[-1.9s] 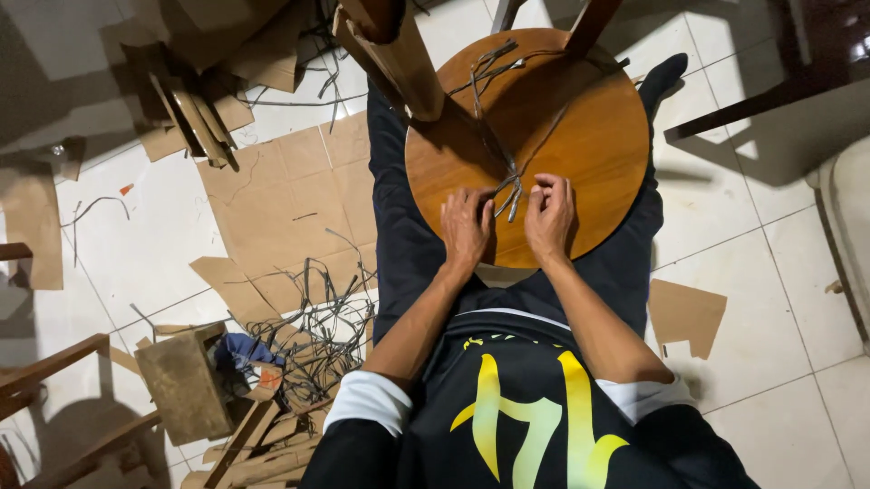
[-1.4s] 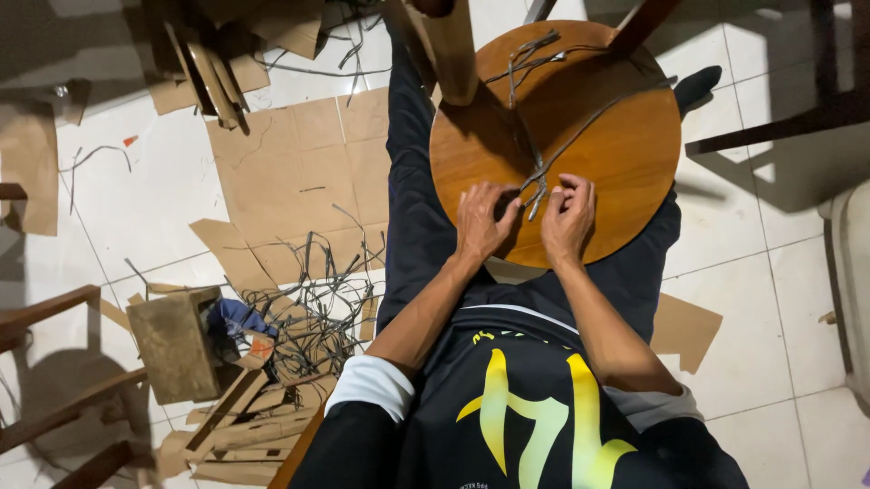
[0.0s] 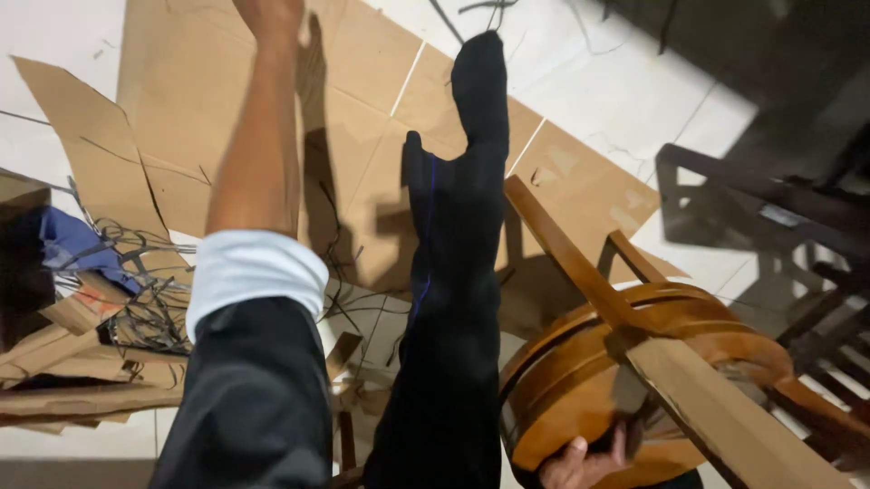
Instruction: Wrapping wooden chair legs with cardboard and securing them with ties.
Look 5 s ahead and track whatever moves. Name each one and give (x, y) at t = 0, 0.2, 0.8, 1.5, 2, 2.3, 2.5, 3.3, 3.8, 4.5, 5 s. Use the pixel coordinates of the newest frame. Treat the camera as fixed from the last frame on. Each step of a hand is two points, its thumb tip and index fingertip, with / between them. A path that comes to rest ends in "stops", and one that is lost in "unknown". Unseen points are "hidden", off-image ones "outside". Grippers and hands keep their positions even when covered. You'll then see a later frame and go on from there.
creased cardboard piece with clear tape: (720, 414) (720, 414) (720, 414) (720, 414) outside (745, 472) outside (626, 423) (612, 410) (615, 422) (627, 437)
creased brown cardboard piece: hidden outside outside outside (646, 454) outside outside hidden hidden hidden hidden
left hand: outside (299, 29)/(297, 25) outside (615, 487)/(607, 466) outside outside outside (643, 433)/(636, 400) (604, 407)/(597, 366) (606, 428)/(587, 393) (589, 469)/(587, 443)
right hand: (586, 423)/(619, 408) (591, 440)/(623, 420) outside outside (645, 476)/(665, 475) outside outside (686, 479)/(694, 469) (669, 466)/(682, 460) (671, 472)/(689, 471) (676, 473)/(694, 472)

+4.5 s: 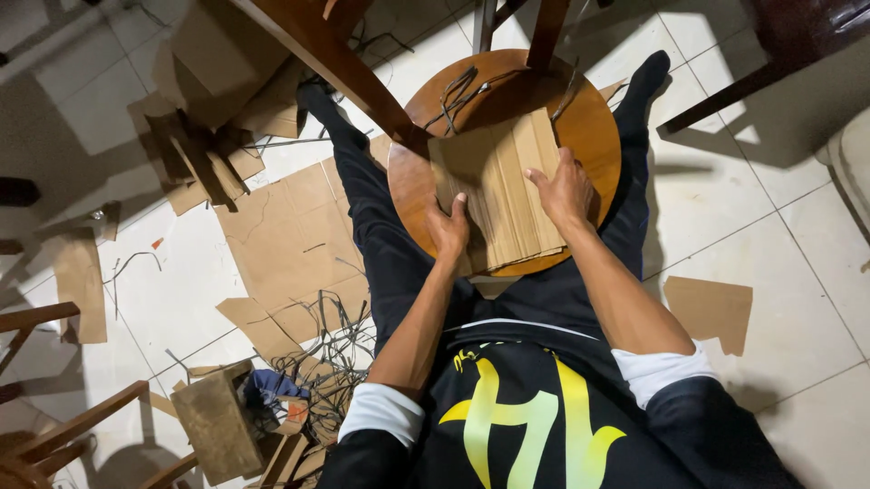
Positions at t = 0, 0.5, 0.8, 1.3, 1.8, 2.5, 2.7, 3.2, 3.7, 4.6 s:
creased cardboard piece with clear tape: (499, 192) (498, 187) (497, 193) (498, 192) (498, 192) (501, 196) (500, 198) (503, 198) (503, 193) (531, 167)
left hand: (466, 194)/(441, 191) (454, 217)/(436, 206) (502, 351)/(469, 350) (486, 312)/(488, 306) (465, 233)/(446, 219) (458, 209)/(451, 190) (456, 212)/(453, 199) (454, 212)/(450, 199) (457, 206)/(454, 198) (469, 200)/(485, 189)
right hand: (531, 172)/(556, 160) (531, 168)/(556, 156) (531, 170)/(556, 156) (526, 166)/(558, 152) (528, 166)/(557, 156) (535, 168)/(560, 161) (534, 170)/(558, 162) (535, 167)/(562, 160) (540, 163)/(563, 160) (583, 161)/(577, 158)

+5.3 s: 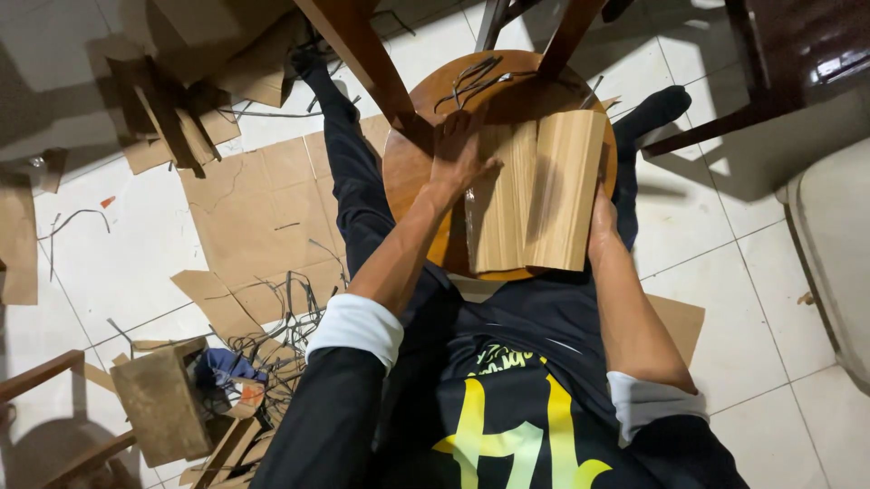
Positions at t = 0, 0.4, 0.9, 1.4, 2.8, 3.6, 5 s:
creased cardboard piece with clear tape: (565, 190) (575, 198) (539, 224) (465, 252) (381, 155) hidden hidden
creased brown cardboard piece: (500, 198) (499, 211) (414, 270) (445, 259) (428, 231) (461, 187) (461, 187)
bunch of grey ties: (473, 82) (473, 82) (473, 82) (473, 82) (503, 167) (484, 165) (542, 201)
left hand: (497, 161)/(482, 104) (479, 146)/(476, 137) (361, 190)/(371, 190) (401, 181)/(412, 177) (397, 180)/(377, 176) (482, 163)/(511, 164) (523, 252)/(514, 284)
right hand: (577, 173)/(557, 172) (585, 170)/(556, 172) (553, 191)/(516, 193) (460, 218)/(448, 213) (509, 183)/(513, 183) (499, 211)/(492, 214) (551, 170)/(534, 166)

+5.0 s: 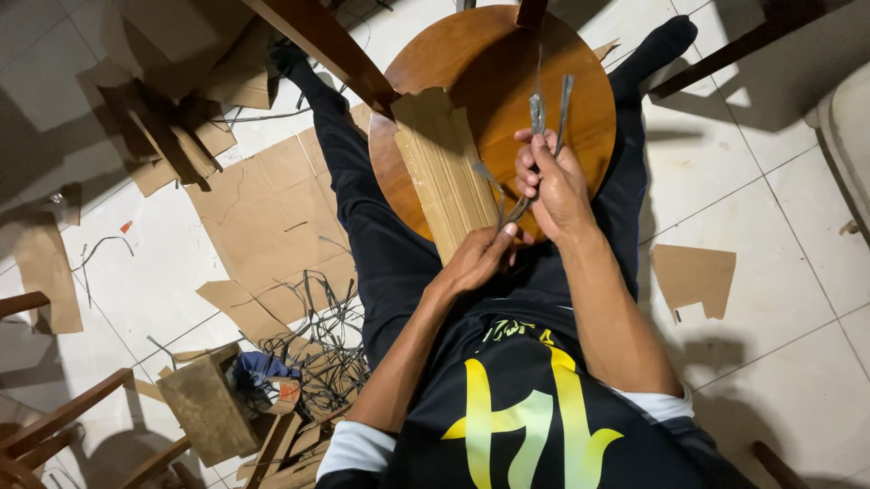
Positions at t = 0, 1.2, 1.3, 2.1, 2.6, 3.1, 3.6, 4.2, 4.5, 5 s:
bunch of grey ties: (533, 170) (542, 181) (542, 178) (576, 182) (495, 174) (510, 126) (509, 123) (531, 125) (528, 128) (520, 98)
left hand: (518, 226)/(514, 260) (497, 205)/(504, 231) (495, 209)/(502, 234) (417, 191)/(427, 204) (485, 186)/(498, 197) (489, 166)/(506, 173) (515, 159)/(517, 167) (460, 215)/(437, 194) (455, 208)/(422, 183) (427, 205)/(422, 199)
right hand: (537, 135)/(519, 134) (583, 108)/(560, 113) (583, 106)/(559, 110) (669, 104)/(650, 113) (511, 133)/(482, 162) (508, 125)/(503, 141) (500, 135)/(517, 145) (544, 58)/(541, 71) (529, 85)/(550, 74) (545, 128)/(553, 112)

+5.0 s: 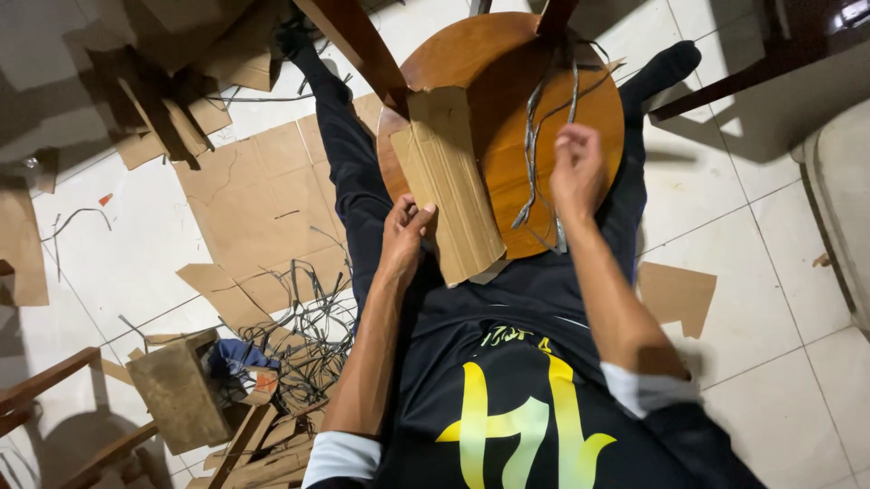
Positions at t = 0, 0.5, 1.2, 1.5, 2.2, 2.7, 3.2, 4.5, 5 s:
creased brown cardboard piece: (447, 185) (459, 162) (367, 63) (351, 42) (337, 27) (332, 19) (327, 8) (347, 25) (354, 37)
left hand: (433, 207)/(428, 200) (430, 192)/(421, 176) (342, 113)/(339, 105) (339, 87)/(327, 72) (362, 61)/(334, 33) (365, 45)/(327, 19) (362, 47)/(333, 14) (381, 51)/(361, 41) (359, 65)/(370, 56)
right hand: (557, 141)/(566, 126) (495, 170)/(501, 151) (436, 72)/(425, 48) (416, 56)/(406, 30) (367, 64)/(376, 44) (382, 64)/(372, 29) (364, 27)/outside (333, 44)/(362, 39) (335, 54)/(360, 6)

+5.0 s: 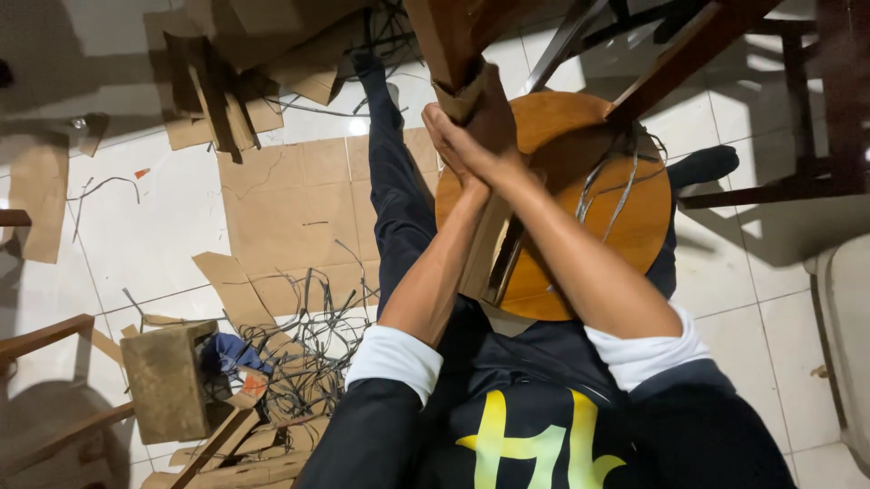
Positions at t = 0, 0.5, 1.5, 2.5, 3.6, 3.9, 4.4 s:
creased brown cardboard piece: (461, 98) (458, 93) (456, 94) (452, 112) (467, 112) (473, 123) (469, 126)
single grey tie: (624, 197) (624, 197) (624, 197) (624, 197) (624, 197) (609, 221) (641, 228)
left hand: (439, 111)/(451, 106) (460, 113)/(452, 112) (465, 158)/(458, 128) (476, 130)/(469, 113) (477, 69)/(471, 74) (478, 71)/(477, 78) (469, 67)/(469, 75)
right hand: (434, 107)/(467, 70) (434, 106)/(454, 103) (436, 108)/(446, 104) (436, 140)/(448, 135) (595, 216)/(599, 203) (596, 233)/(608, 236) (627, 241)/(631, 242)

